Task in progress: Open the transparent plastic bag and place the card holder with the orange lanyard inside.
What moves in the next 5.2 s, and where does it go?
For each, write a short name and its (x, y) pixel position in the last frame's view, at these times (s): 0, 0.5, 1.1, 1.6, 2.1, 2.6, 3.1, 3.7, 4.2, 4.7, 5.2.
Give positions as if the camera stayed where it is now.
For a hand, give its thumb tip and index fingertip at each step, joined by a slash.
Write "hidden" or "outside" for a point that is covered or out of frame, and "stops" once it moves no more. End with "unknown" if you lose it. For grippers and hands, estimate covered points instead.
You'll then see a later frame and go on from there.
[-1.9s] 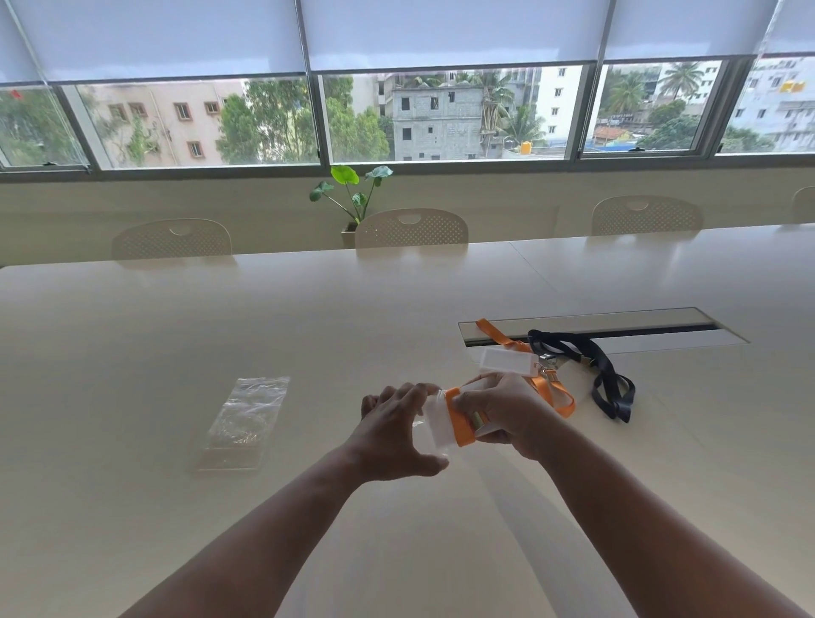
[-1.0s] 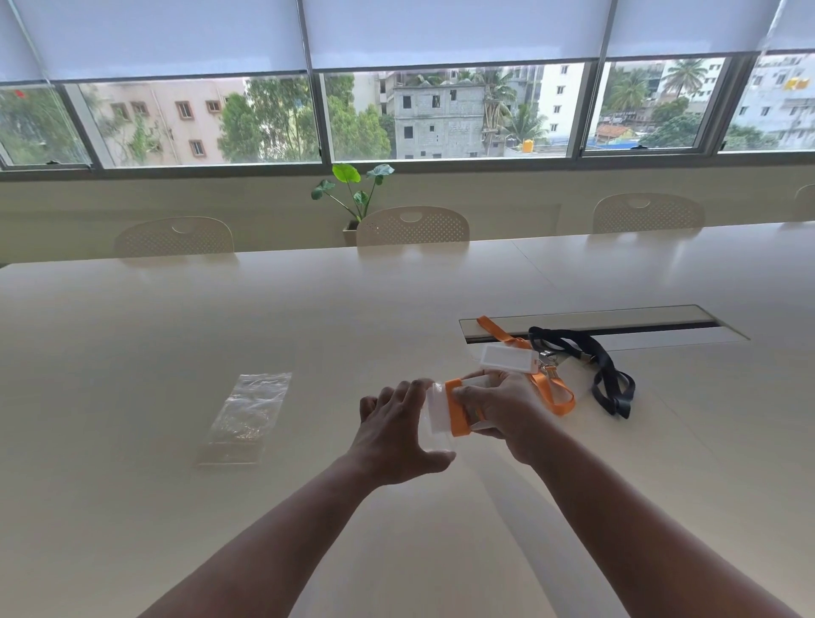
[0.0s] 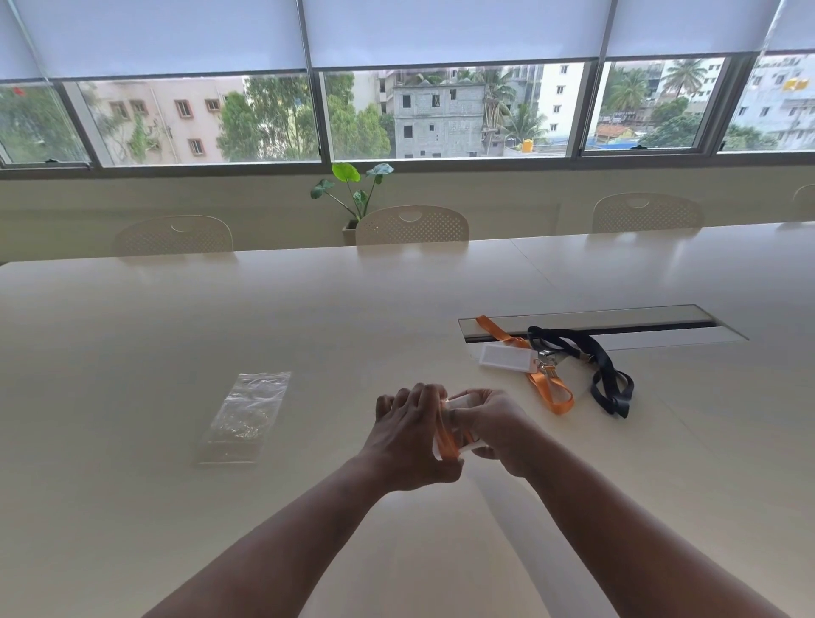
clear plastic zip bag: (441, 431) (446, 418) (434, 420) (427, 460) (438, 471) (434, 472) (432, 472) (431, 473) (429, 473) (432, 476) (431, 481)
card holder with orange lanyard: (450, 431) (452, 427) (440, 427) (430, 468) (435, 476) (432, 476) (432, 476) (432, 477) (431, 478) (432, 481) (432, 485)
left hand: (460, 464)/(443, 398) (460, 452)/(436, 378) (466, 435)/(422, 371) (439, 446)/(432, 415) (423, 428)/(425, 437) (423, 431)/(421, 433) (421, 430)/(420, 434) (420, 427)/(420, 434) (421, 429)/(420, 436) stops
right hand: (437, 407)/(445, 411) (452, 410)/(443, 411) (436, 404)/(433, 415) (446, 421)/(440, 419) (447, 426)/(442, 427) (449, 424)/(451, 437) (452, 424)/(451, 435) (452, 426)/(450, 436) (449, 427)/(451, 440) (450, 430)/(450, 440) (447, 429)/(444, 444)

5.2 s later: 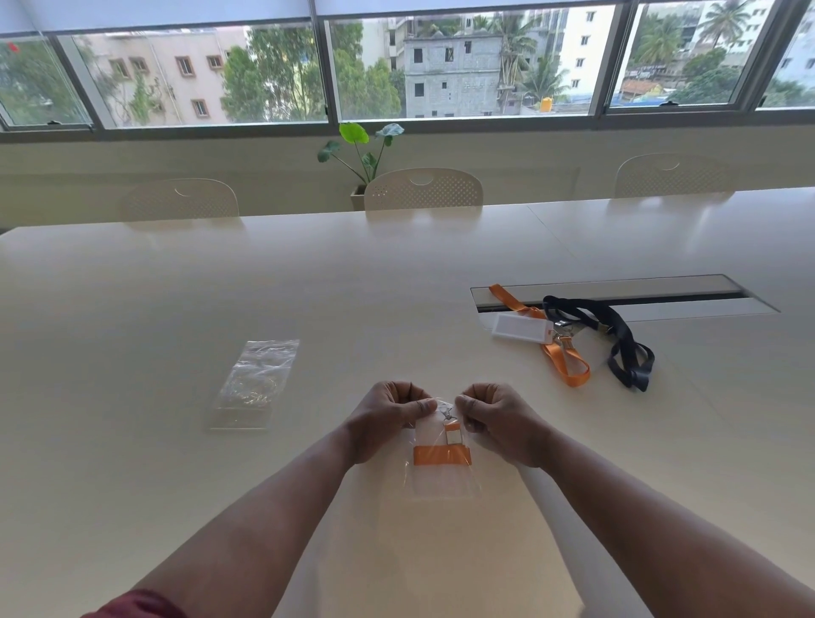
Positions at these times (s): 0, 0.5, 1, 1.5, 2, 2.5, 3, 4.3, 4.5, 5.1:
clear plastic zip bag: (441, 451) (435, 456) (439, 451) (435, 450) (435, 452) (433, 453) (435, 457) (444, 472) stops
card holder with orange lanyard: (442, 455) (438, 460) (442, 453) (441, 453) (437, 455) (436, 457) (438, 460) (445, 474) stops
right hand: (458, 400)/(455, 415) (441, 407)/(437, 421) (450, 406)/(447, 414) (452, 406)/(451, 415) (449, 408)/(449, 419) (448, 409)/(446, 418) (448, 412)/(447, 420) (441, 420)/(443, 428) stops

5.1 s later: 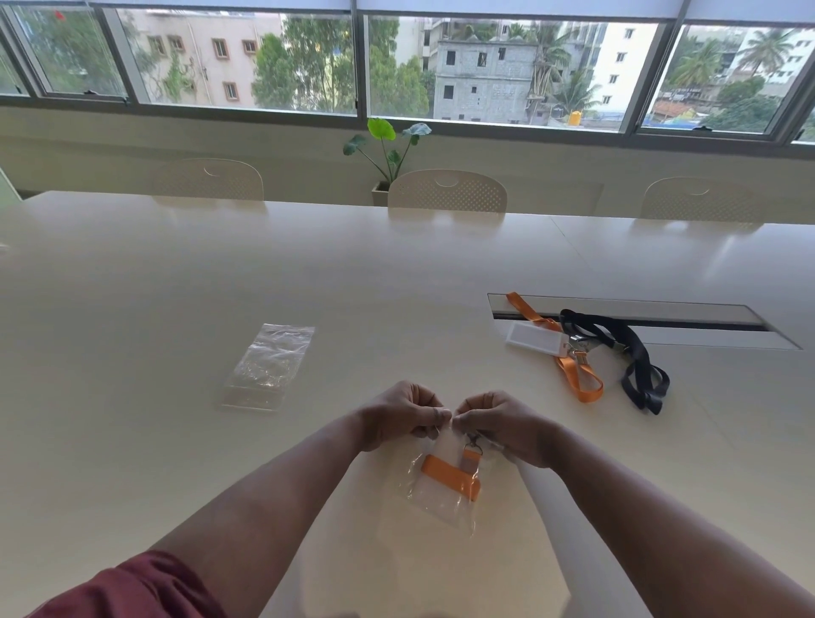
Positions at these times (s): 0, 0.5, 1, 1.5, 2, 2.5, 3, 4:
clear plastic zip bag: (448, 474) (446, 475) (444, 471) (435, 458) (433, 459) (431, 459) (428, 459) (424, 444)
card holder with orange lanyard: (450, 477) (449, 476) (448, 474) (437, 460) (435, 461) (433, 462) (430, 461) (430, 444)
left hand: (449, 415)/(447, 425) (449, 414)/(446, 424) (448, 411)/(445, 422) (444, 392)/(441, 409) (446, 405)/(439, 415) (444, 406)/(436, 415) (441, 401)/(435, 414) (418, 388)/(420, 401)
right hand: (452, 424)/(454, 431) (451, 424)/(454, 431) (451, 419)/(452, 426) (450, 407)/(450, 422) (448, 409)/(453, 427) (448, 409)/(454, 429) (448, 410)/(456, 429) (464, 406)/(472, 428)

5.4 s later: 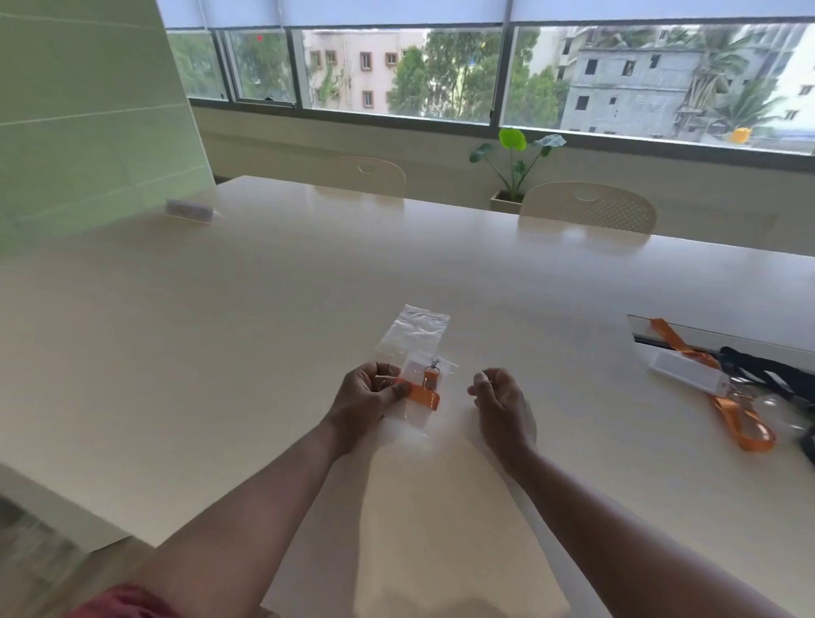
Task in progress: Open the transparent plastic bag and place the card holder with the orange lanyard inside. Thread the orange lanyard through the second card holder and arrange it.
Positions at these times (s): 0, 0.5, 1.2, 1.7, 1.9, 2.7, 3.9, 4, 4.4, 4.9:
clear plastic zip bag: (416, 391) (357, 339) (358, 323) (363, 322) (362, 322) (346, 319) stops
card holder with orange lanyard: (418, 392) (352, 340) (351, 323) (356, 323) (356, 322) (347, 322) stops
card holder with orange lanyard: (691, 373) (691, 373) (691, 373) (691, 373) (691, 373) (691, 373) (691, 373) (691, 373) (691, 373) (709, 383)
left hand: (410, 387)/(400, 379) (340, 333)/(332, 328) (349, 317)/(341, 314) (355, 326)/(347, 313) (354, 326)/(345, 313) (385, 370)/(390, 361) (618, 412)/(618, 389) (660, 417)/(658, 388) (698, 407)/(707, 372) (677, 397)/(726, 362)
right hand: (482, 376)/(476, 385) (459, 367)/(464, 376) (457, 369)/(462, 377) (455, 373)/(462, 374) (456, 372)/(462, 374) (448, 375)/(458, 375) (727, 439)/(726, 429) (780, 448)/(775, 438) (801, 444)/(792, 426) (776, 438)/(765, 425)

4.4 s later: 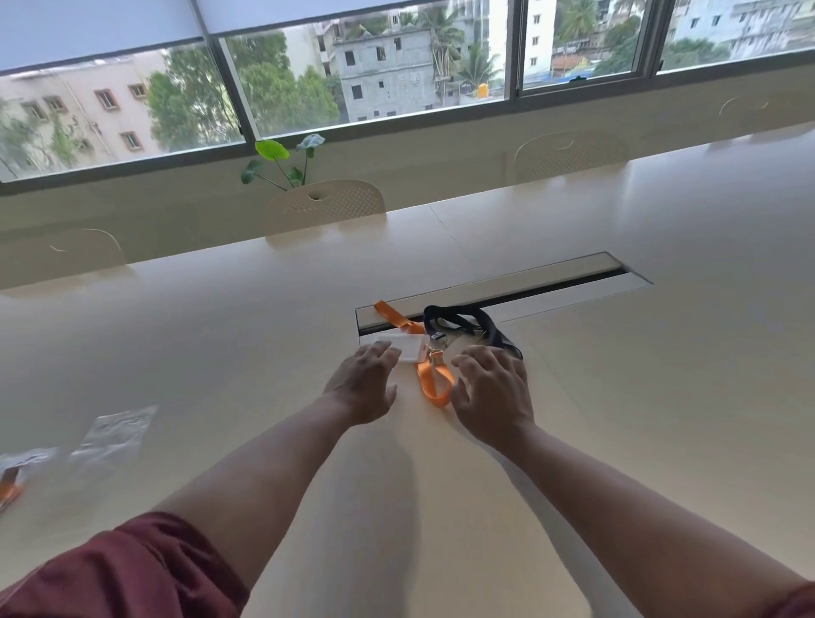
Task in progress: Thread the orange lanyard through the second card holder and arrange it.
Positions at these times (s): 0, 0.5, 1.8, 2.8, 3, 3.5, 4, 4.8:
card holder with orange lanyard: (406, 348) (415, 350) (190, 341) (236, 390) (245, 391) (250, 384) (248, 375) (255, 380)
left hand: (396, 386)/(396, 348) (391, 379)/(418, 326) (175, 393)/(161, 330) (221, 352)/(215, 359) (227, 354)/(228, 356) (215, 348)/(218, 353) (218, 347)/(203, 354) (223, 388)/(214, 368)
right hand: (460, 386)/(457, 369) (450, 386)/(448, 374) (213, 355)/(200, 355) (248, 366)/(233, 377) (249, 376)/(226, 377) (251, 405)/(223, 411) (247, 400)/(253, 408) (293, 405)/(284, 400)

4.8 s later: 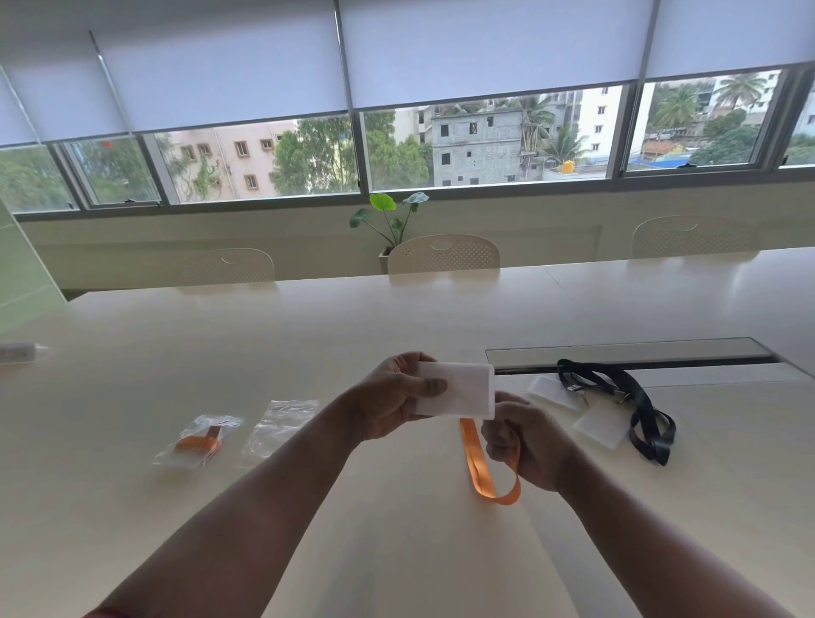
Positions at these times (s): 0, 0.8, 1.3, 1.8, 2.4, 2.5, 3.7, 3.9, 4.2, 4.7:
card holder with orange lanyard: (455, 390) (456, 387) (441, 385) (441, 395) (476, 444) (478, 438) (444, 382) (441, 374) (453, 383) (449, 397)
left hand: (445, 389)/(437, 372) (448, 386)/(439, 371) (432, 386)/(424, 372) (421, 395)/(421, 387) (464, 444)/(461, 434) (468, 439)/(460, 426) (434, 385)/(432, 367) (430, 379)/(427, 361) (441, 387)/(438, 368) (439, 394)/(439, 380)
right hand: (484, 418)/(477, 412) (452, 410)/(453, 409) (447, 424)/(433, 428) (454, 403)/(449, 393) (515, 397)/(486, 374) (509, 412)/(479, 396) (451, 431)/(468, 409) (455, 433)/(475, 419) (446, 413)/(444, 410) (450, 436)/(437, 447)

